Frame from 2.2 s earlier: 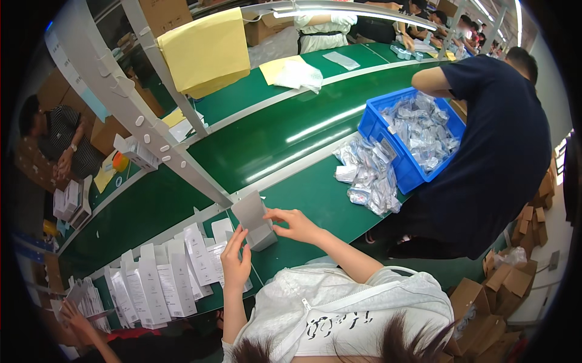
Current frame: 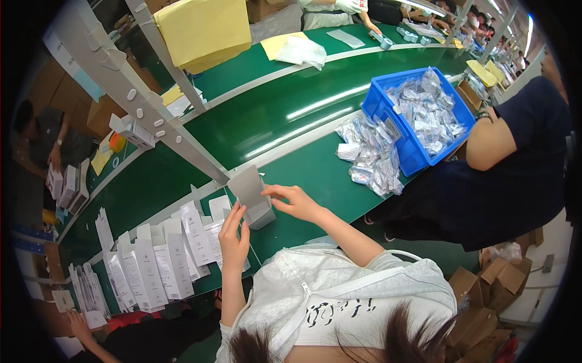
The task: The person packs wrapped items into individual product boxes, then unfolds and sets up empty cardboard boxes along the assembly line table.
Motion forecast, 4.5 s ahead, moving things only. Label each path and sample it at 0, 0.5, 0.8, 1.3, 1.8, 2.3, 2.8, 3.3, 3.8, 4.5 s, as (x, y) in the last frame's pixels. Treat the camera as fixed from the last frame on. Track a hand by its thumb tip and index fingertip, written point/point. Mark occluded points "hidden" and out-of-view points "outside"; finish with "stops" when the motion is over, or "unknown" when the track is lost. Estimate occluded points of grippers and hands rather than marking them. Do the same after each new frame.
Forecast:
right hand: (275, 204)/(264, 194) (275, 204)/(264, 194) (273, 202)/(263, 194) (274, 201)/(263, 194) (273, 204)/(262, 195) (272, 203)/(261, 194) (273, 201)/(263, 194) (273, 201)/(263, 193) (275, 207)/(264, 192) (262, 216)/(254, 200)

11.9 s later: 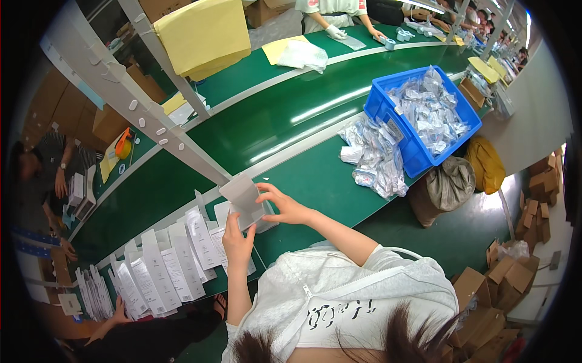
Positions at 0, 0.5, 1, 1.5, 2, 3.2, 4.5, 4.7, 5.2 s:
open white product box: (249, 204) (249, 204) (254, 209) (267, 207) (268, 217) (272, 213) stops
left hand: (252, 227)/(240, 215) (252, 227)/(239, 214) (259, 230)/(236, 212) (263, 230)/(246, 210) (261, 231)/(251, 214) (257, 226)/(255, 213) (258, 226)/(257, 216) stops
right hand: (265, 219)/(258, 203) (265, 219)/(255, 197) (275, 226)/(267, 197) (280, 229)/(276, 192) (277, 221)/(271, 188) (286, 201)/(278, 189) stops

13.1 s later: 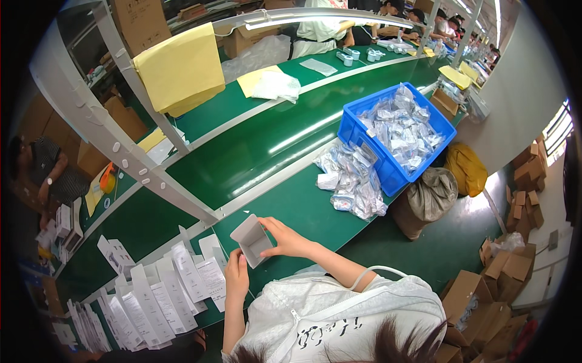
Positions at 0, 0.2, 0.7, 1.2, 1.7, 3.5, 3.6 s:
right hand: (264, 254)/(257, 218) (263, 252)/(258, 218) (264, 247)/(258, 218) (266, 240)/(258, 218) (269, 236)/(259, 217) (302, 248)/(299, 238) (305, 248)/(302, 238)

